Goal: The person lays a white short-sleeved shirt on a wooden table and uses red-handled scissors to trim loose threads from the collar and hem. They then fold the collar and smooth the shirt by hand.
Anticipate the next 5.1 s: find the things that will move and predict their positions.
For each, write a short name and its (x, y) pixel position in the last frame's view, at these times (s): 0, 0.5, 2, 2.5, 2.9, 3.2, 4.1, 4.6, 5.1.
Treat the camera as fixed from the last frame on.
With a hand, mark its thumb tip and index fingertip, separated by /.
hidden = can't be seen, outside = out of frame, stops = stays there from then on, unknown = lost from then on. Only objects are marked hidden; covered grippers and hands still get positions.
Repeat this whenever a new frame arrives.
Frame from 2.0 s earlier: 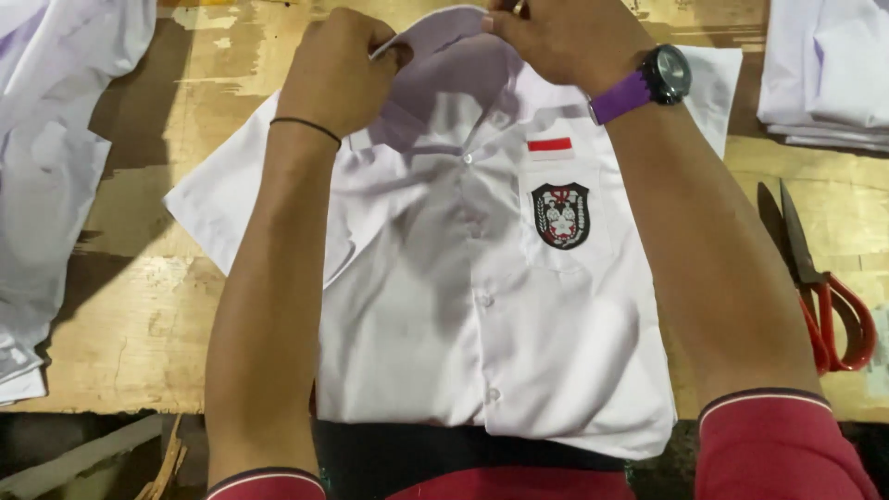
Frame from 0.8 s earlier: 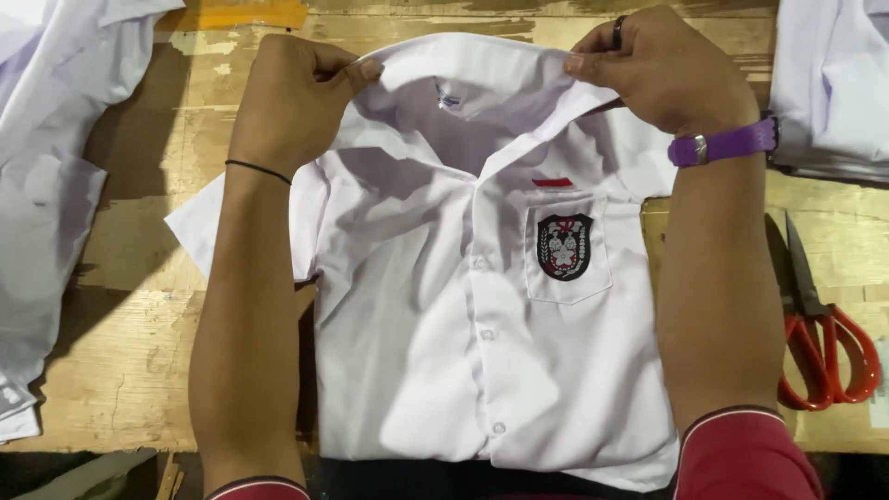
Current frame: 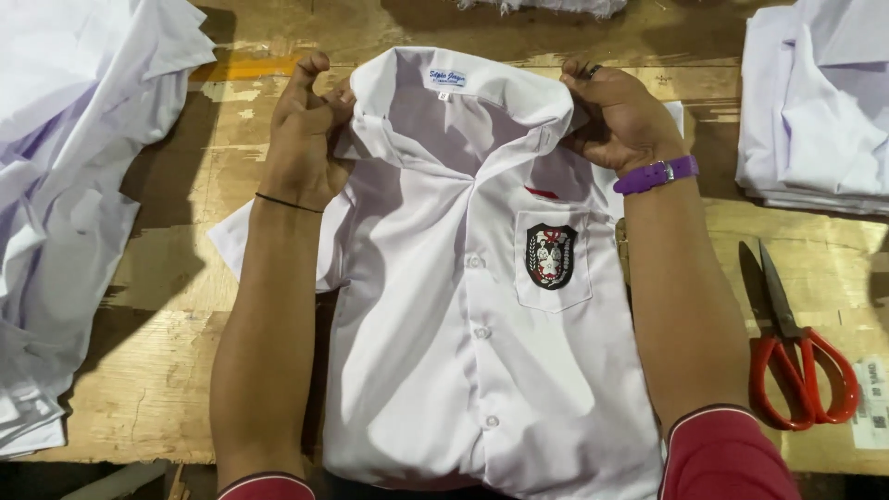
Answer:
left hand: (355, 102)/(325, 69) (396, 106)/(383, 87) (433, 102)/(444, 63) (418, 97)/(424, 96) (386, 56)/(392, 53) (396, 74)/(401, 64) (399, 79)/(395, 98) (386, 75)/(369, 84) (415, 108)/(397, 46)
right hand: (563, 76)/(567, 71) (525, 108)/(534, 83) (539, 103)/(559, 139) (491, 157)/(521, 146) (530, 127)/(559, 148) (496, 137)/(522, 128) (533, 105)/(536, 100) (508, 102)/(570, 134) (542, 128)/(589, 158)

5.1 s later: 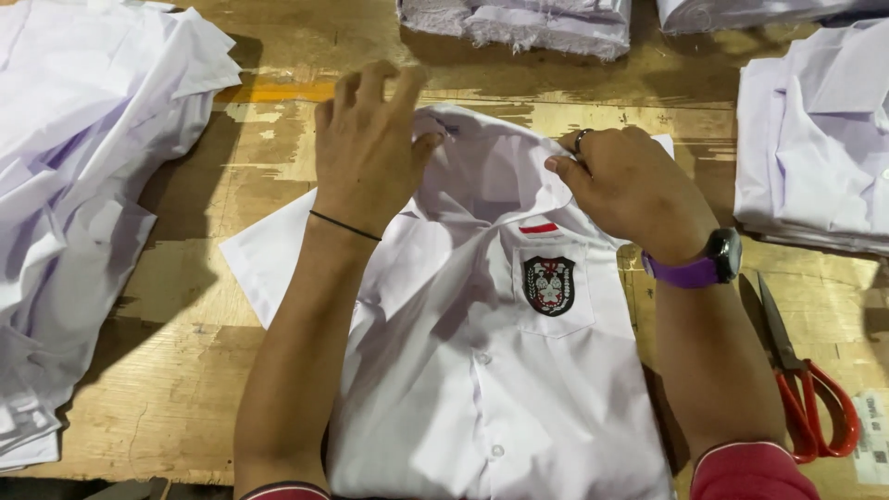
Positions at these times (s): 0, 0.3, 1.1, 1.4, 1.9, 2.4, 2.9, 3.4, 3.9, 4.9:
left hand: (433, 139)/(420, 82) (484, 142)/(487, 135) (472, 129)/(465, 135) (476, 134)/(470, 134) (463, 125)/(463, 140) (412, 127)/(400, 117) (399, 130)/(405, 98) (389, 121)/(414, 86) (424, 140)/(468, 111) (462, 115)/(442, 90)
right hand: (553, 162)/(597, 191) (536, 172)/(554, 198) (506, 194)/(533, 148) (533, 177)/(568, 203) (522, 159)/(565, 190) (575, 134)/(611, 161) (447, 230)/(470, 190) (458, 227)/(462, 158) (472, 208)/(493, 220) (487, 192)/(471, 196)

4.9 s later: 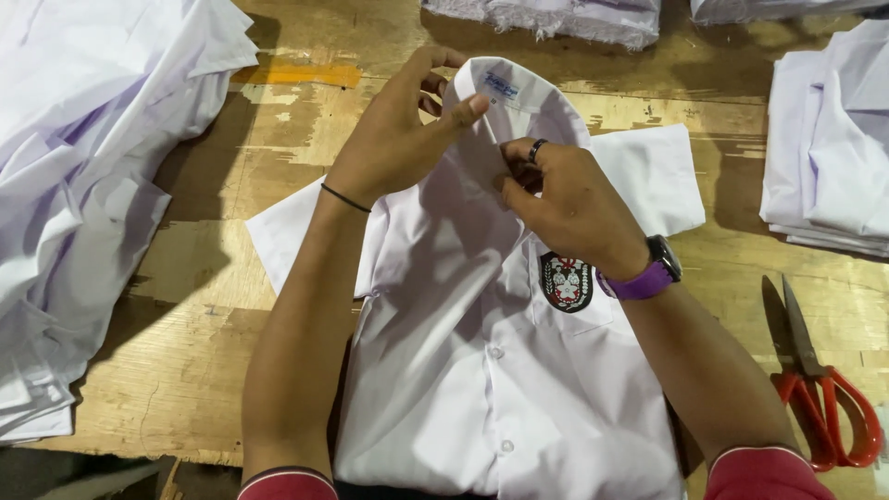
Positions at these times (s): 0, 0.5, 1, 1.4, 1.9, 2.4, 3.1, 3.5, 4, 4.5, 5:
left hand: (486, 100)/(466, 74) (472, 145)/(482, 136) (426, 151)/(436, 129) (444, 133)/(446, 120) (453, 143)/(444, 150) (473, 168)/(465, 174) (456, 134)/(435, 144) (471, 125)/(424, 124) (361, 125)/(359, 94) (409, 193)/(437, 172) (472, 155)/(474, 124)
right hand: (508, 181)/(491, 185) (502, 175)/(506, 184) (517, 151)/(514, 158) (488, 165)/(500, 132) (528, 132)/(518, 145) (540, 135)/(516, 170) (531, 144)/(525, 147) (542, 120)/(533, 98) (530, 135)/(534, 125) (550, 174)/(532, 149) (520, 153)/(516, 127)

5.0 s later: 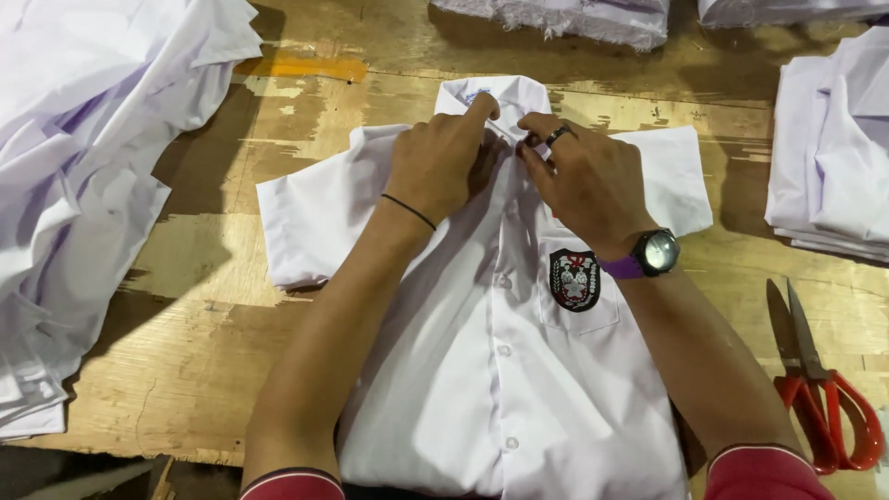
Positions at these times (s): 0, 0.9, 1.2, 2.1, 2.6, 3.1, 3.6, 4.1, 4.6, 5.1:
left hand: (479, 152)/(483, 121) (482, 133)/(477, 151) (482, 134)/(482, 155) (497, 161)/(500, 152) (490, 158)/(491, 160) (494, 154)/(498, 159) (496, 152)/(503, 158) (491, 141)/(498, 153) (501, 144)/(507, 146) (511, 155)/(507, 157)
right hand: (529, 151)/(526, 124) (513, 160)/(502, 160) (506, 170)/(501, 164) (506, 156)/(498, 147) (509, 168)/(502, 161) (510, 156)/(513, 150) (508, 164)/(511, 149) (522, 166)/(523, 164) (522, 156)/(525, 153) (529, 147)/(527, 140)

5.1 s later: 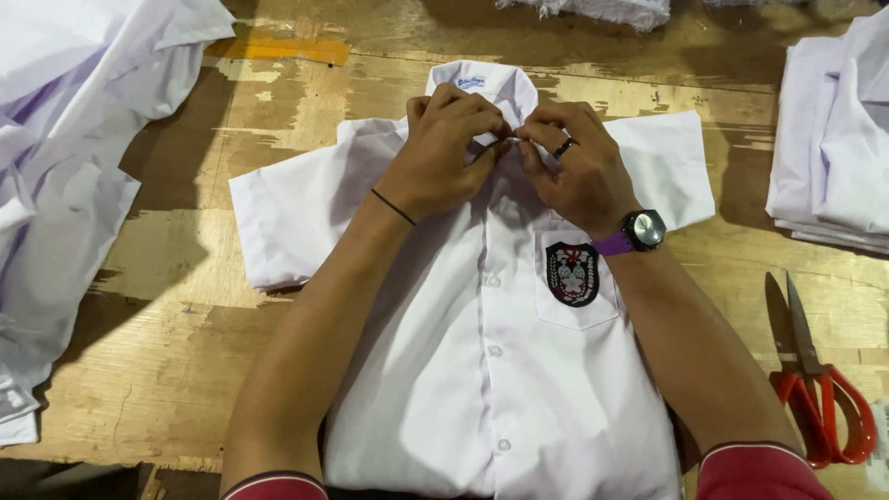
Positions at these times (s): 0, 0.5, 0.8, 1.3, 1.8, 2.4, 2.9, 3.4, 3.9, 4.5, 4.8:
left hand: (504, 147)/(500, 149) (477, 152)/(496, 152) (482, 159)/(494, 155) (474, 162)/(496, 155) (455, 143)/(464, 148) (481, 144)/(474, 163) (490, 145)/(467, 160) (491, 142)/(488, 155) (501, 165)/(502, 146) (493, 140)/(505, 148) (504, 144)/(510, 146)
right hand: (524, 139)/(521, 131) (524, 141)/(523, 138) (520, 151)/(522, 145) (523, 145)/(524, 142) (522, 157)/(519, 155) (511, 146)/(514, 157) (514, 140)/(510, 139) (513, 145)/(506, 135) (525, 133)/(531, 176) (532, 120)/(533, 141) (529, 132)/(543, 149)

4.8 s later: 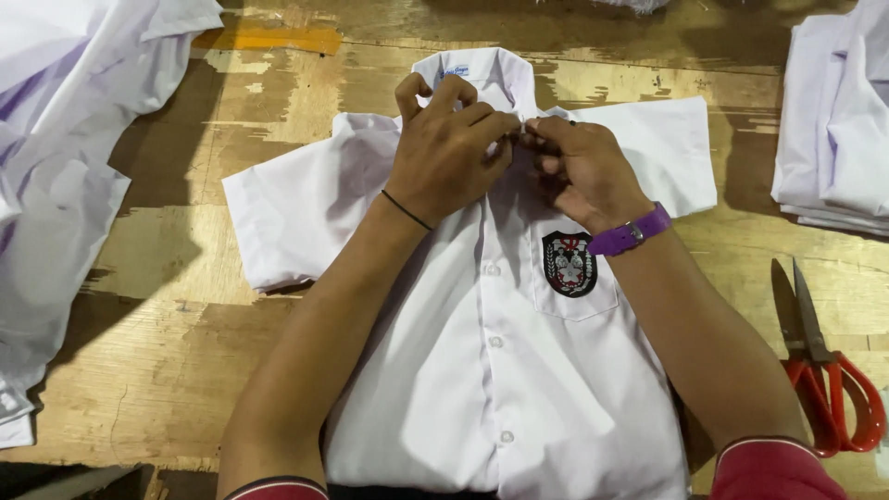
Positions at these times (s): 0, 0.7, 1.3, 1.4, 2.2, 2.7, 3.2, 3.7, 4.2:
left hand: (502, 131)/(509, 133) (514, 126)/(507, 136) (490, 141)/(501, 140) (463, 171)/(487, 135) (480, 137)/(467, 156) (483, 140)/(454, 157) (496, 141)/(469, 162) (500, 141)/(469, 158) (495, 144)/(463, 168)
right hand: (528, 118)/(542, 135) (525, 123)/(551, 140) (530, 123)/(551, 142) (535, 116)/(555, 142) (511, 136)/(519, 147) (512, 126)/(522, 133) (512, 127)/(520, 141) (507, 135)/(512, 136) (495, 153)/(504, 140)

